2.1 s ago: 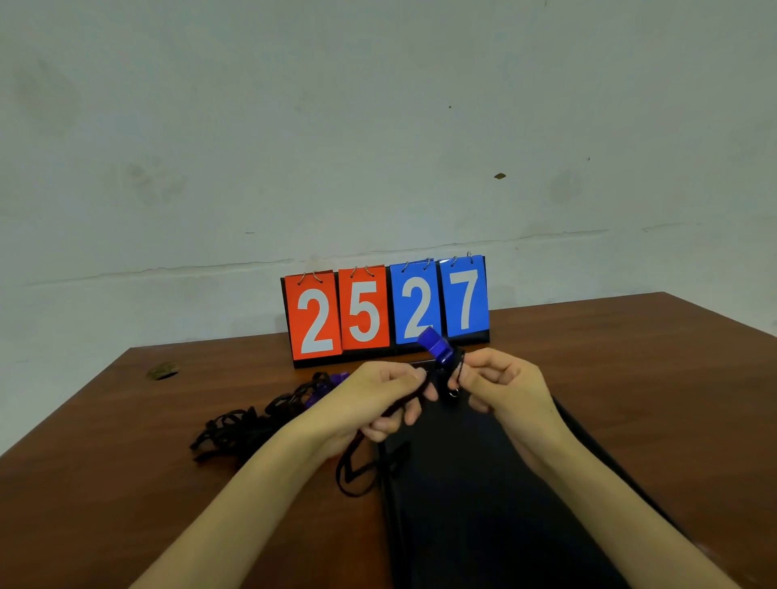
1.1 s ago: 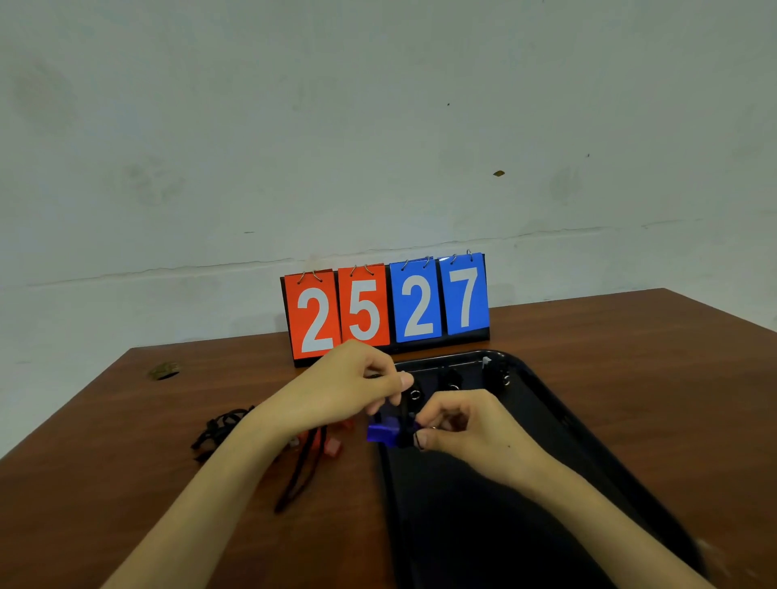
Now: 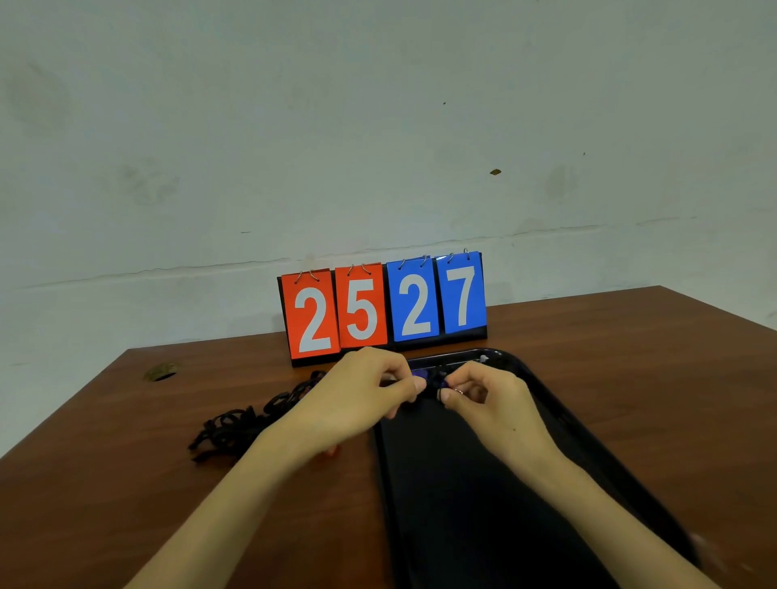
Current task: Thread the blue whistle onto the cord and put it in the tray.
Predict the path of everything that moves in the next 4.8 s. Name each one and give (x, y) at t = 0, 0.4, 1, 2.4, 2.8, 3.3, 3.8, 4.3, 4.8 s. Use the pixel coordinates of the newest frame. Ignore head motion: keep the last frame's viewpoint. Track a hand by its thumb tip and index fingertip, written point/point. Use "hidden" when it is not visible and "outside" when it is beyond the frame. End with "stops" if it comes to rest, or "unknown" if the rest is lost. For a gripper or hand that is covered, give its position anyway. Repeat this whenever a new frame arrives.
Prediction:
blue whistle with black cord: (430, 379) (395, 420) (437, 349) (431, 364) (442, 352) (438, 362) (428, 375) (427, 382) (431, 377)
left hand: (427, 372)/(417, 393) (415, 372)/(396, 396) (414, 358)/(412, 379) (413, 363)/(421, 354) (416, 353)/(420, 337) (416, 367)/(417, 347) (416, 383)/(417, 379) (425, 392)/(421, 386) (424, 389)/(429, 379)
right hand: (439, 391)/(441, 388) (414, 426)/(410, 424) (447, 373)/(439, 369) (448, 395)/(435, 385) (449, 377)/(430, 371) (447, 392)/(433, 383) (431, 399)/(428, 399) (427, 402)/(423, 404) (433, 396)/(426, 400)

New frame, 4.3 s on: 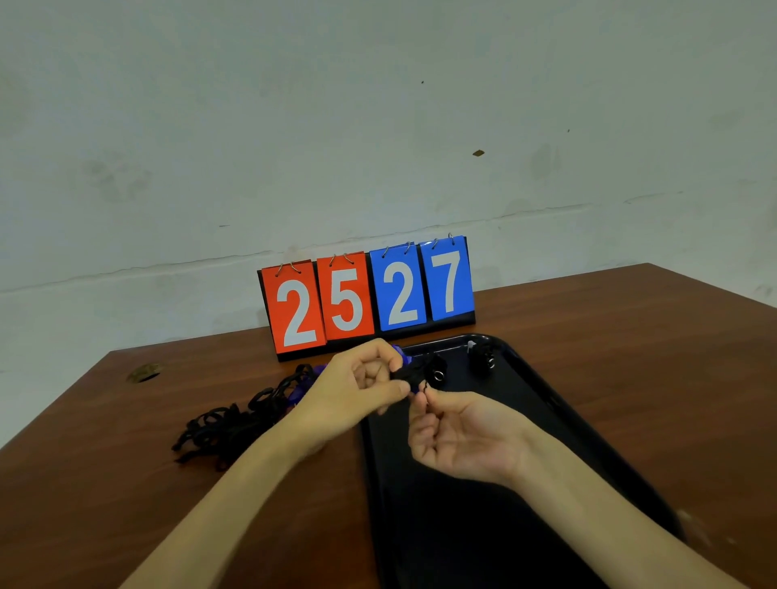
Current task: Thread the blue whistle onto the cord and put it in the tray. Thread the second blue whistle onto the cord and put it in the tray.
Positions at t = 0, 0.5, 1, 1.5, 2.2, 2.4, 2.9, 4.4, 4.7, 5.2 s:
blue whistle with black cord: (409, 372) (413, 365) (419, 354) (424, 400) (412, 422) (416, 420) (418, 429) stops
blue whistle with black cord: hidden (322, 372) (322, 372) (322, 372) (322, 372) (319, 352) (309, 283) (475, 310) (472, 316) (490, 312)
left hand: (407, 381)/(402, 376) (406, 378)/(411, 368) (400, 374)/(400, 338) (360, 381)/(371, 372) (300, 346)/(302, 351) (331, 358)/(313, 372) (320, 280)/(311, 279) (283, 339)/(287, 356) (300, 327)/(306, 329) (237, 313)/(236, 319)
right hand: (409, 391)/(404, 394) (415, 386)/(408, 390) (427, 373)/(419, 373) (421, 408)/(429, 421) (402, 407)/(435, 436) (394, 415)/(428, 441) (392, 398)/(386, 397) (491, 301)/(483, 306) (485, 310)/(481, 311) (506, 308)/(500, 315)

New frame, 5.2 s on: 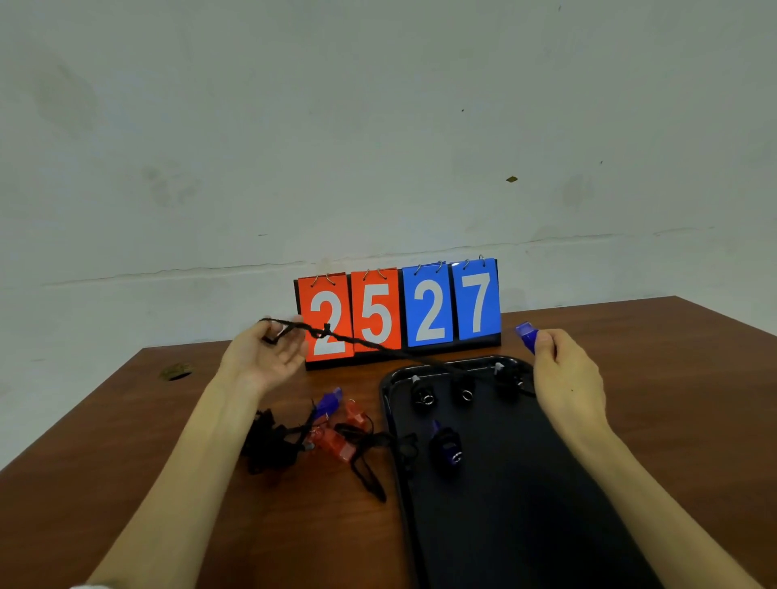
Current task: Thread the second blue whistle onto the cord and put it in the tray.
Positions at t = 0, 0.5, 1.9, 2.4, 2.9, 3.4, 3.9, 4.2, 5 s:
blue whistle with black cord: (529, 336) (534, 331) (492, 331) (443, 355) (471, 341) (481, 336) (415, 415) (423, 378) (407, 419)
left hand: (278, 320)/(278, 326) (276, 346)/(276, 345) (364, 412)/(360, 410) (366, 409)/(343, 426) (380, 416)/(371, 417) (473, 385)/(484, 415) (422, 374)/(420, 379) (422, 360)/(428, 375) (423, 369)/(409, 385)
right hand: (543, 333)/(534, 339) (545, 328)/(540, 327) (491, 333)/(478, 337) (443, 365)/(428, 365) (468, 348)/(464, 343) (476, 341)/(468, 344) (427, 423)/(415, 401) (434, 393)/(429, 377) (421, 422)/(424, 410)

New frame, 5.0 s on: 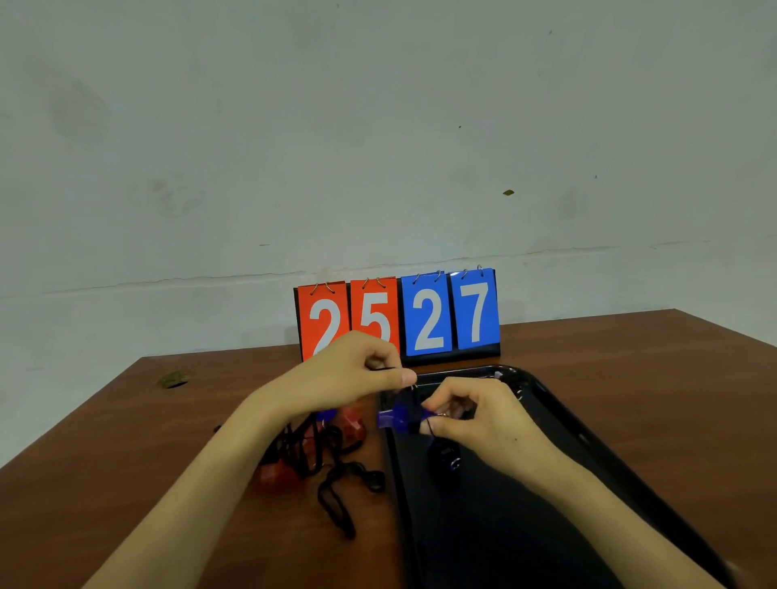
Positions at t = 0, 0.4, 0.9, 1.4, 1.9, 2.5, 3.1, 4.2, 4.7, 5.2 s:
blue whistle with black cord: (403, 419) (424, 368) (442, 380) (405, 414) (455, 345) (399, 428) (428, 366) (405, 411) (423, 377) (421, 389)
left hand: (419, 370)/(405, 385) (423, 375)/(419, 413) (445, 388)/(429, 408) (420, 365)/(399, 391) (432, 366)/(431, 402) (435, 394)/(405, 404) (423, 369)/(434, 401) (427, 374)/(413, 387) (408, 364)/(416, 368) (398, 396)/(402, 386)
right hand: (418, 424)/(421, 411) (436, 387)/(439, 374) (449, 389)/(451, 379) (420, 423)/(423, 410) (462, 360)/(464, 357) (415, 428)/(415, 421) (436, 383)/(437, 374) (419, 418)/(420, 409) (431, 397)/(429, 397) (433, 407)/(435, 410)

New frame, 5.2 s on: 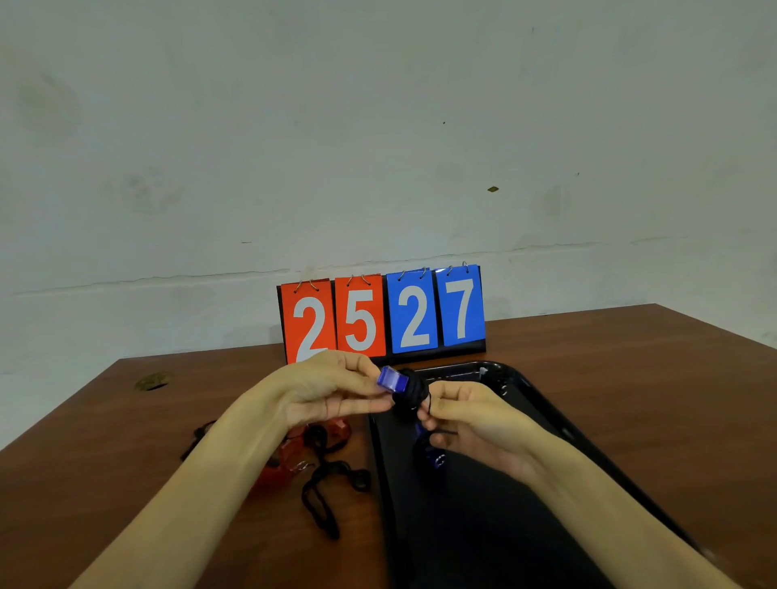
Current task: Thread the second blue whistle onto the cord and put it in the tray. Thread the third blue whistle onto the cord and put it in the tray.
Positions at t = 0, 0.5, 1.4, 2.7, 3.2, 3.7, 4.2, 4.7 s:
blue whistle with black cord: (404, 386) (391, 411) (411, 385) (421, 371) (438, 388) (484, 443) hidden hidden
blue whistle with black cord: hidden hidden hidden hidden (308, 411) (308, 411) (308, 413) (316, 345)
left hand: (381, 394)/(384, 384) (365, 424)/(395, 416) (390, 385)/(396, 382) (402, 370)/(413, 373) (417, 393)/(420, 391) (302, 365)/(305, 367) (318, 390)/(301, 406) (320, 355)/(314, 343)
right hand: (417, 405)/(418, 407) (406, 425)/(403, 424) (422, 407)/(419, 406) (429, 389)/(423, 394) (455, 393)/(449, 395) (491, 443)/(498, 447) (390, 380)/(394, 390) (306, 349)/(319, 356)

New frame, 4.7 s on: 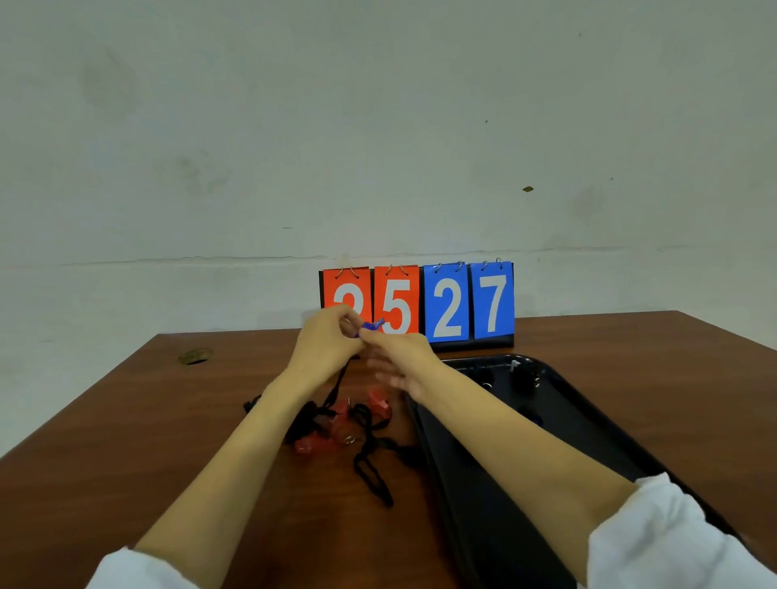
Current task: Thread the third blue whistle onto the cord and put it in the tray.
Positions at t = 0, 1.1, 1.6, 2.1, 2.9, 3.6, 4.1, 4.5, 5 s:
blue whistle with black cord: (370, 327) (504, 351) (462, 358) (488, 359) (428, 425) (447, 394) (425, 421) (449, 373) (426, 437)
left hand: (367, 337)/(363, 325) (370, 412)/(375, 395) (450, 376)/(460, 379) (431, 393)/(428, 412) (424, 382)/(426, 388) (451, 409)/(434, 434) (435, 379)/(418, 418) (432, 387)/(430, 414) (445, 405)/(431, 422)
right hand: (358, 330)/(366, 339) (486, 345)/(501, 360) (459, 352)/(446, 355) (486, 352)/(466, 360) (439, 427)/(437, 423) (454, 394)/(451, 380) (440, 424)/(438, 418) (459, 384)/(460, 377) (435, 434)/(432, 426)

